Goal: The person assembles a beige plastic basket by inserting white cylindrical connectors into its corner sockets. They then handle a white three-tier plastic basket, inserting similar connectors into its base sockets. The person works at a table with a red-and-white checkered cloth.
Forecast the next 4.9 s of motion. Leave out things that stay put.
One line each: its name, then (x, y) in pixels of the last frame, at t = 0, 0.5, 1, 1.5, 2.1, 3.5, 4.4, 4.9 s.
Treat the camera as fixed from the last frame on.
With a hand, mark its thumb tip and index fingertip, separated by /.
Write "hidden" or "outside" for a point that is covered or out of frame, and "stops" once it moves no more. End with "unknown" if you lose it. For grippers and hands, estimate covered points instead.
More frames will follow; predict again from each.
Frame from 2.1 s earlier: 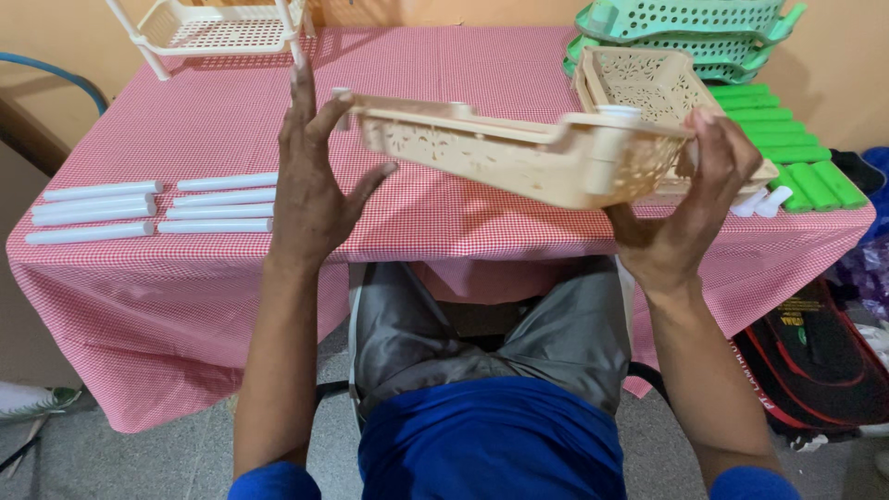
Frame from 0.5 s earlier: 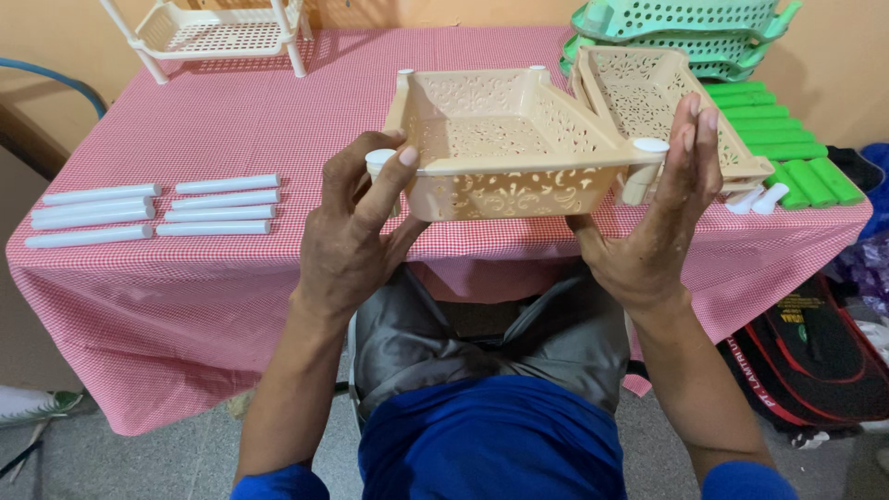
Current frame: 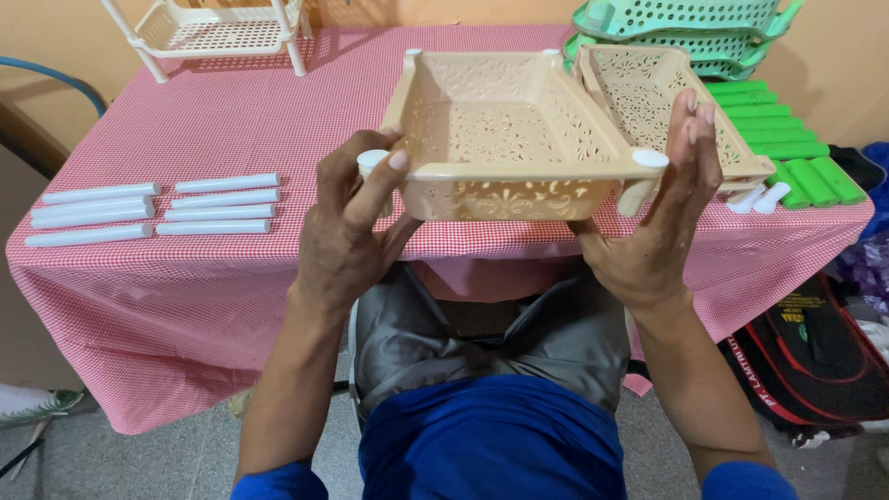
beige plastic basket with white corner caps: (500, 139) (506, 149) (549, 146) (522, 137) (528, 138) (523, 106) stops
left hand: (438, 208)/(404, 154) (414, 184)/(329, 109) (452, 205)/(441, 139) (424, 183)/(413, 131) (431, 186)/(413, 134) (446, 212)/(398, 105) (456, 206)/(444, 126) (449, 207)/(438, 121)
right hand: (558, 201)/(687, 128) (580, 178)/(664, 115) (569, 198)/(594, 157) (580, 203)/(631, 148) (584, 190)/(675, 127) (603, 184)/(708, 97) (542, 208)/(610, 116) (539, 226)/(586, 134)

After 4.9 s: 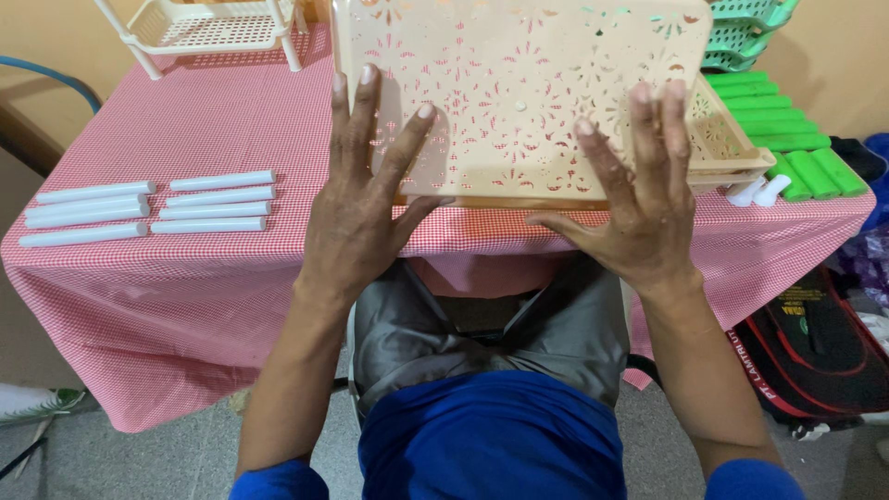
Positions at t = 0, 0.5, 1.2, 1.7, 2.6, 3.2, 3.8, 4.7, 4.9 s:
beige plastic basket with white corner caps: (520, 97) (508, 104) (494, 92) (509, 110) (501, 95) (502, 69) (486, 92) (483, 99) (480, 96)
left hand: (444, 204)/(430, 118) (444, 225)/(431, 121) (384, 169)/(423, 132) (368, 152)/(335, 125) (313, 110)/(221, 54) (433, 185)/(292, 41) (424, 199)/(304, 53) (427, 194)/(358, 92) (415, 187)/(362, 138)
right hand: (535, 222)/(581, 128) (540, 190)/(558, 133) (595, 182)/(577, 124) (593, 201)/(635, 138) (639, 119)/(616, 117) (621, 125)/(686, 51) (561, 202)/(632, 69) (560, 197)/(578, 119) (560, 193)/(578, 119)

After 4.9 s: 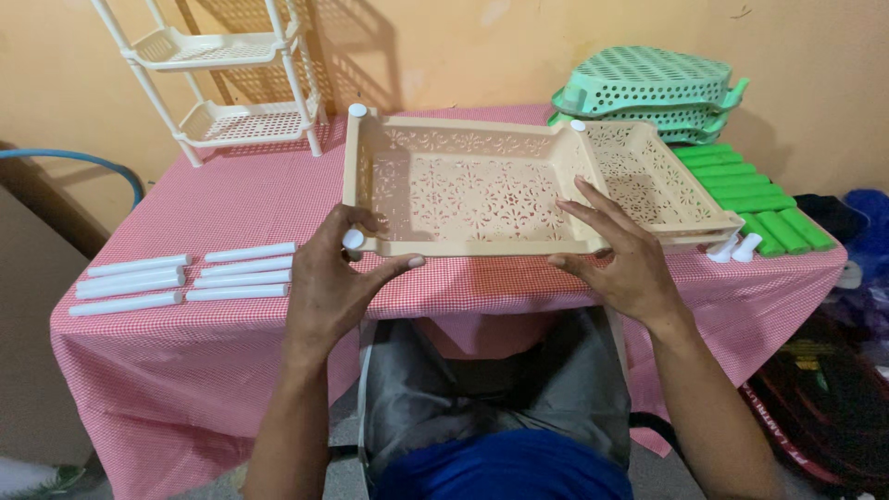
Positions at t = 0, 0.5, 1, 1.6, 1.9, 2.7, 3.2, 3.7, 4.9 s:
beige plastic basket with white corner caps: (472, 187) (495, 217) (520, 228) (497, 196) (472, 189) (506, 174) (615, 137) (623, 157) (617, 167)
left hand: (418, 263)/(373, 224) (381, 266)/(350, 237) (422, 230)/(373, 171) (506, 315)/(452, 220) (474, 272)/(440, 215) (493, 254)/(470, 224) (615, 197)/(597, 171) (625, 216)/(610, 193) (609, 231)/(585, 197)
right hand: (547, 265)/(558, 202) (647, 207)/(630, 157) (690, 189)/(656, 217) (599, 228)/(601, 224) (525, 280)/(555, 204) (576, 250)/(577, 210) (700, 192)/(689, 164) (703, 213)/(693, 191) (689, 212)/(689, 185)

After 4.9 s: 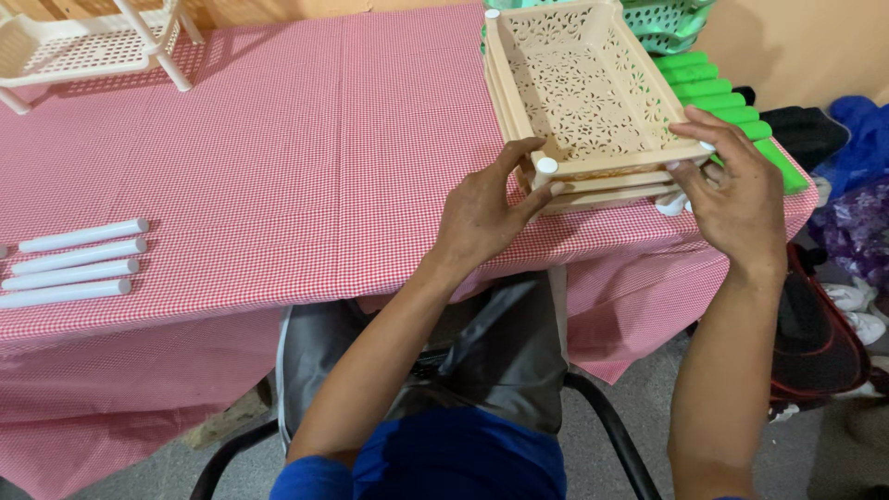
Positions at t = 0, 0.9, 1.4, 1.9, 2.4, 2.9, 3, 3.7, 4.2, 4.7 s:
white three-tier plastic rack: (83, 39) (83, 39) (83, 39) (83, 39) (83, 39) (83, 39) (83, 39) (83, 39) outside outside
short cream cylindrical rack foot: (175, 75) (175, 75) (175, 75) (175, 75) (175, 75) (175, 75) (175, 75) (175, 75) (153, 88) (283, 91)
left hand: (562, 194)/(535, 143) (518, 235)/(487, 195) (427, 379)/(424, 378) (430, 384)/(428, 382) (421, 385)/(416, 376) (111, 289)/(121, 244) (7, 201)/outside outside outside (46, 58)/(42, 56)
right hand: (669, 163)/(673, 125) (638, 183)/(696, 111) (473, 229)/(499, 138) (269, 257)/(256, 178) (213, 183)/(191, 102) (109, 93)/outside (86, 80)/outside (78, 50)/outside (84, 34)/(104, 36) (233, 34)/(249, 30)

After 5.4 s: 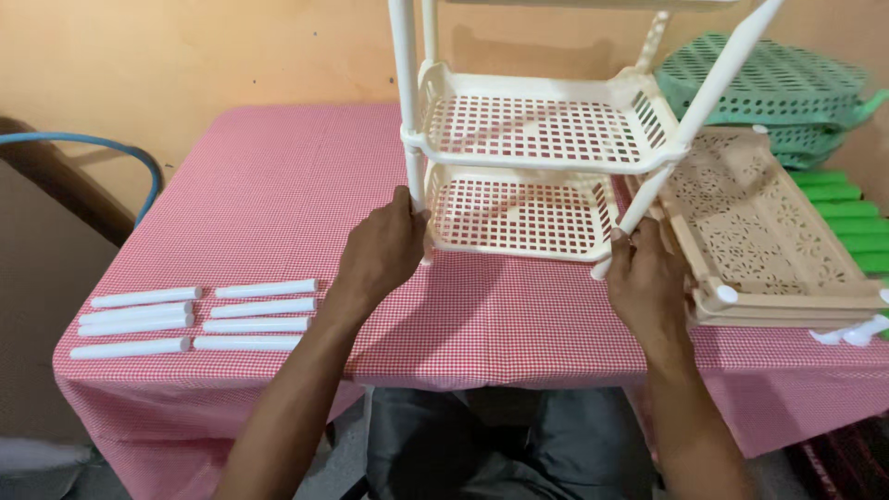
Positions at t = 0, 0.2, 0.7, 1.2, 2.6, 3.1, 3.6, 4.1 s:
white three-tier plastic rack: (542, 128) (556, 130) (551, 125) (542, 141) (493, 96) (488, 106) (500, 114) (500, 111)
short cream cylindrical rack foot: (601, 269) (612, 272) hidden hidden (631, 233) (621, 210) (630, 203) (619, 187)
left hand: (425, 215)/(408, 208) (435, 233)/(417, 230) (456, 267)/(408, 218) (418, 273)/(403, 244) (391, 197)/(387, 192) (402, 191)/(387, 182) (418, 218)/(365, 166) (574, 211)/(576, 162)
right hand: (616, 232)/(628, 228) (629, 234)/(635, 225) (587, 261)/(656, 218) (588, 254)/(641, 207) (616, 237)/(640, 201) (604, 217)/(629, 187) (606, 221)/(643, 182) (610, 219)/(643, 192)

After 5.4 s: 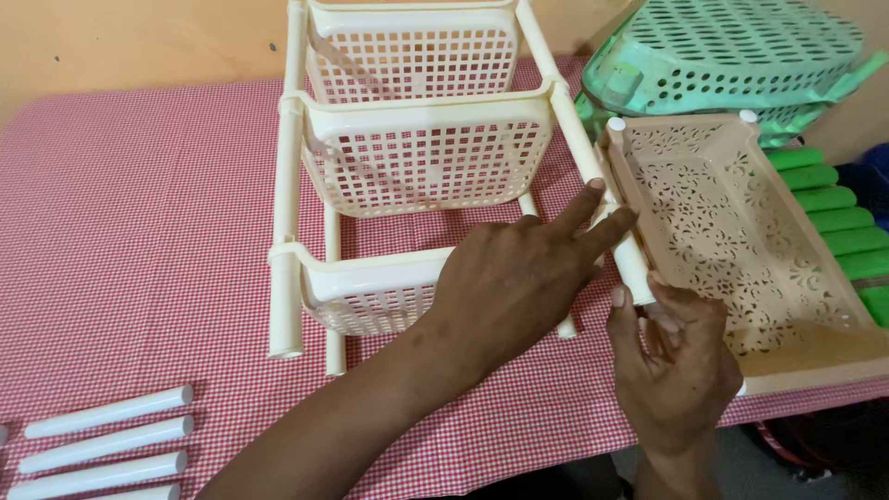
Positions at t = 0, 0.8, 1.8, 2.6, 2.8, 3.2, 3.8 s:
short cream cylindrical rack foot: (633, 268) (637, 273) (611, 317) (485, 307) (480, 315) (480, 312) (480, 321)
left hand: (604, 271)/(626, 216) (598, 269)/(624, 213) (549, 349)/(572, 223) (455, 337)/(429, 301) (451, 336)/(439, 298) (449, 334)/(441, 303) (447, 339)/(438, 311)
right hand: (618, 294)/(656, 283) (628, 295)/(658, 298) (645, 331)/(662, 284) (517, 312)/(530, 286) (509, 318)/(523, 294) (508, 317)/(516, 290) (508, 328)/(516, 299)

